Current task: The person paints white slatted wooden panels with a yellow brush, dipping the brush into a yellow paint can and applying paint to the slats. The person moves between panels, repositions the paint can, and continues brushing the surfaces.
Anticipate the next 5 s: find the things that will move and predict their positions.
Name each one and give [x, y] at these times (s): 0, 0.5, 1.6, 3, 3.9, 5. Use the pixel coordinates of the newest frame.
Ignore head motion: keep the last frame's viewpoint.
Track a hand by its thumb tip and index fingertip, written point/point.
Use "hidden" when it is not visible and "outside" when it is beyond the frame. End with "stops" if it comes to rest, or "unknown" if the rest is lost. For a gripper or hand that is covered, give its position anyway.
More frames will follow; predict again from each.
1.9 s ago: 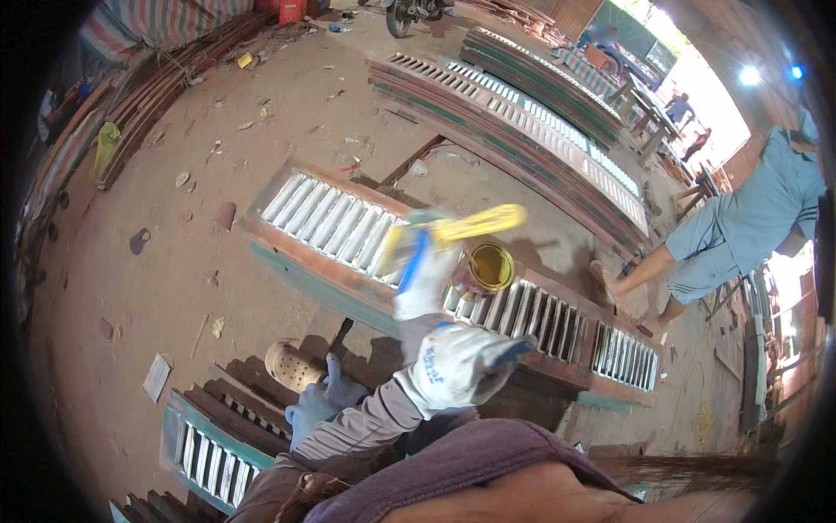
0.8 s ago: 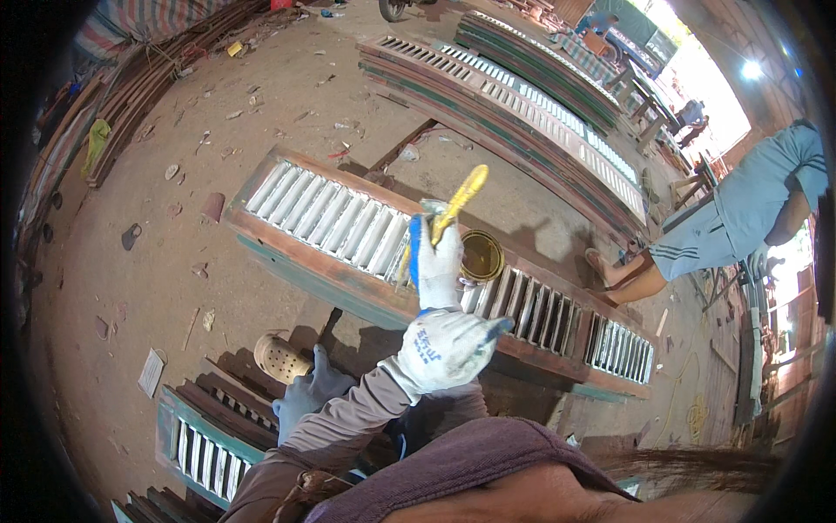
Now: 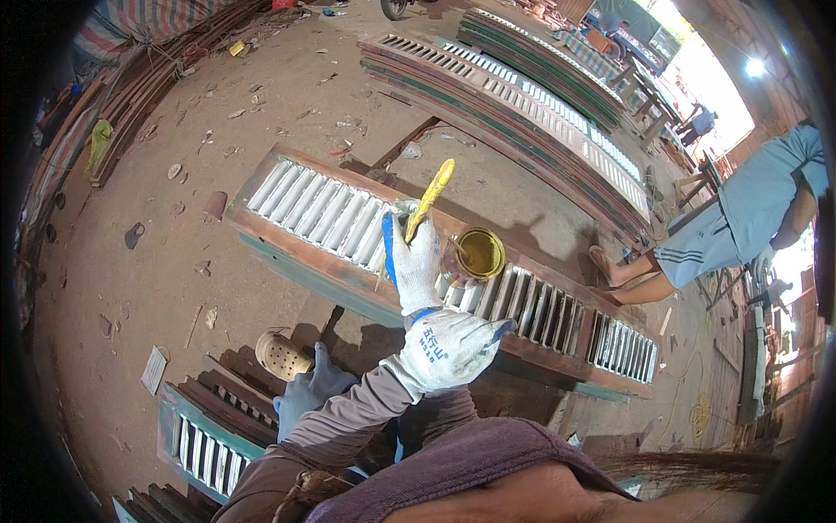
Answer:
yellow-handled putty knife: [413, 225] [409, 226] [347, 248] [372, 257] [370, 258] [381, 253]
left hand: [485, 343]/[502, 322] [492, 346]/[496, 332] [323, 226]/[331, 212] [381, 244]/[377, 228] [377, 243]/[373, 225] [377, 237]/[372, 221]
right hand: [388, 218]/[401, 213] [384, 218]/[395, 210] [388, 261]/[400, 191] [407, 224]/[415, 225] [389, 226]/[390, 218] [390, 237]/[396, 214]

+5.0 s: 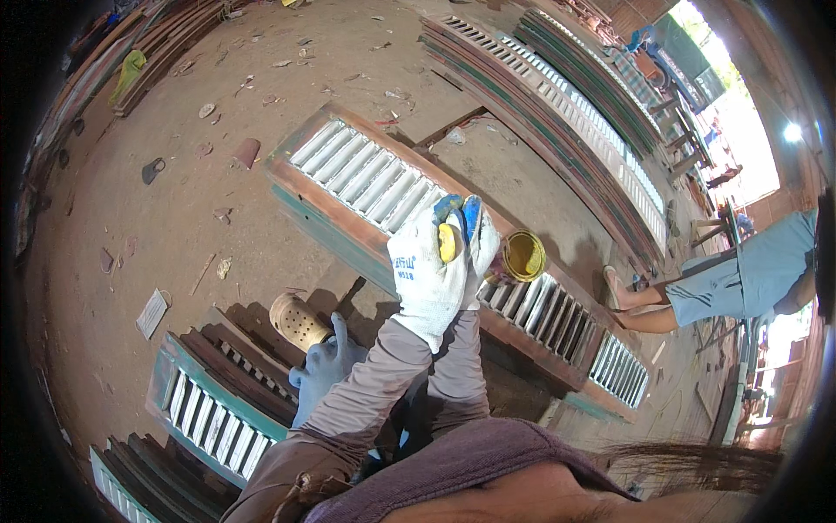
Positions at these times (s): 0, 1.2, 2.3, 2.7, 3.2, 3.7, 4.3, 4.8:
yellow-handled putty knife: [448, 241] [465, 232] [494, 384] [447, 394] [453, 403] [451, 396] [444, 392] [444, 393]
left hand: [453, 225]/[450, 208] [520, 255]/[524, 240] [256, 351]/[242, 329] [253, 348]/[237, 323] [255, 355]/[226, 342] [262, 362]/[231, 354] [256, 375]/[229, 367] [261, 378]/[232, 367]
right hand: [458, 226]/[466, 204] [431, 253]/[443, 237] [503, 376]/[531, 370] [484, 374]/[475, 368] [454, 381]/[484, 370] [447, 372]/[474, 359] [436, 369]/[465, 358] [436, 370]/[464, 358]

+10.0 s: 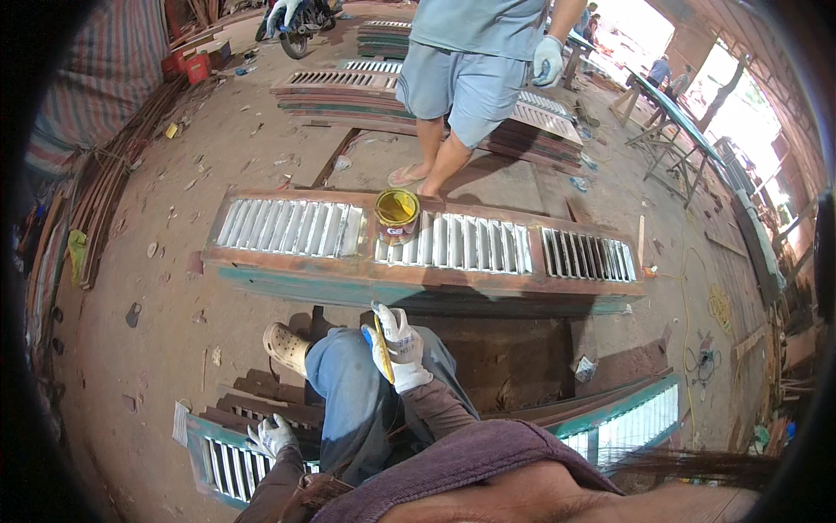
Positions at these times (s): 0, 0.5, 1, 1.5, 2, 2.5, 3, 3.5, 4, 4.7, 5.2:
yellow-handled putty knife: [381, 344] [382, 343] [382, 345] [386, 346] [405, 289] [403, 216] [421, 217] stops
left hand: [276, 416]/[270, 421] [275, 416]/[272, 422] [274, 415]/[270, 422] [276, 414]/[271, 420] [277, 415]/[277, 423] [281, 415]/[275, 420] [279, 415]/[275, 421] [280, 414]/[265, 414] [303, 238]/[307, 235] [388, 313]/[380, 298] [431, 316]/[421, 302]
right hand: [368, 329]/[377, 305] [368, 328]/[377, 305] [367, 328]/[377, 305] [369, 327]/[386, 304] [412, 265]/[422, 251] [425, 199]/[425, 187] [430, 250]/[428, 227] [492, 427]/[497, 424] [478, 414]/[485, 419] [508, 377]/[511, 381] [620, 425]/[633, 385]

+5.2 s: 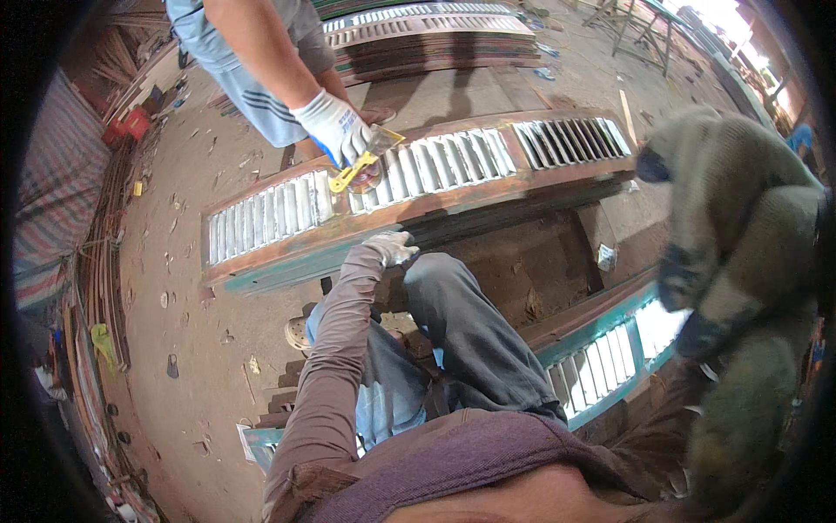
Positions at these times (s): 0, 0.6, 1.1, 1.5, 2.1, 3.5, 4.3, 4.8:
yellow-handled putty knife: [366, 160] [366, 160] [366, 160] [366, 160] [366, 160] [376, 148] [428, 171] [436, 167]
red can of yellow paint: [363, 171] [363, 171] [363, 171] [363, 171] [363, 171] [353, 166] [338, 172] [342, 178]
left hand: [419, 251]/[407, 240] [439, 248]/[427, 238] [393, 255]/[385, 246] [392, 256]/[383, 249] [391, 253]/[383, 249] [338, 183]/[339, 185] [337, 191]/[340, 185] [338, 200]/[334, 193]
right hand: [597, 339]/[609, 274] [651, 440]/[632, 393] [363, 244]/[373, 236] [370, 229]/[378, 231] [365, 231]/[372, 231] [366, 173]/[363, 157] [399, 191]/[398, 186] [389, 174]/[395, 156]

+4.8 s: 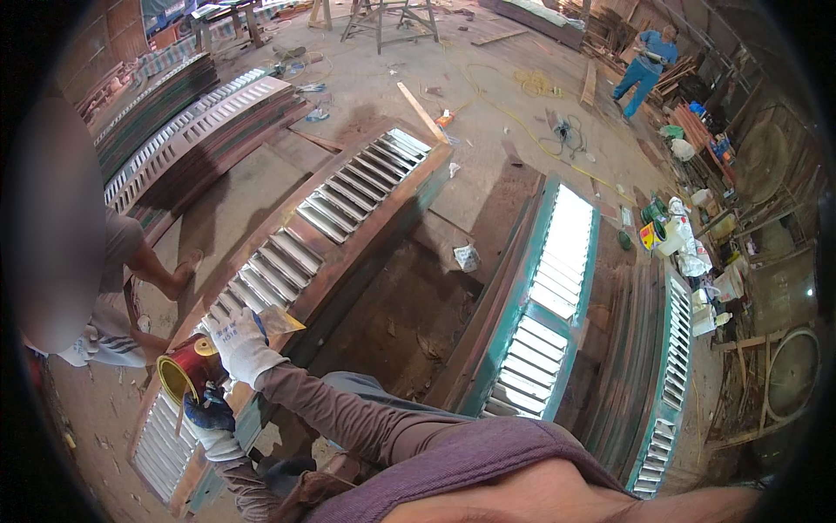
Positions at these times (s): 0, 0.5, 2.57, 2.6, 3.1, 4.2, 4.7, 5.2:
yellow-handled putty knife: [248, 331] [240, 342] [211, 360] [211, 356] [186, 167] [224, 340] [232, 333] [240, 319]
red can of yellow paint: [192, 371] [185, 378] [174, 424] [172, 426] [168, 427] [165, 429] [161, 431] [167, 415]
left hand: [206, 388]/[199, 383] [190, 401]/[189, 386] [183, 425]/[169, 404] [169, 431]/[166, 404] [160, 424]/[164, 397] [161, 434]/[168, 409] [159, 440]/[162, 415] [163, 424]/[171, 401]
right hand: [223, 347]/[216, 324] [209, 351]/[198, 328] [214, 370]/[205, 349] [215, 368]/[207, 346] [188, 177]/[185, 150] [208, 349]/[216, 339] [240, 304]/[237, 312] [247, 293]/[243, 300]

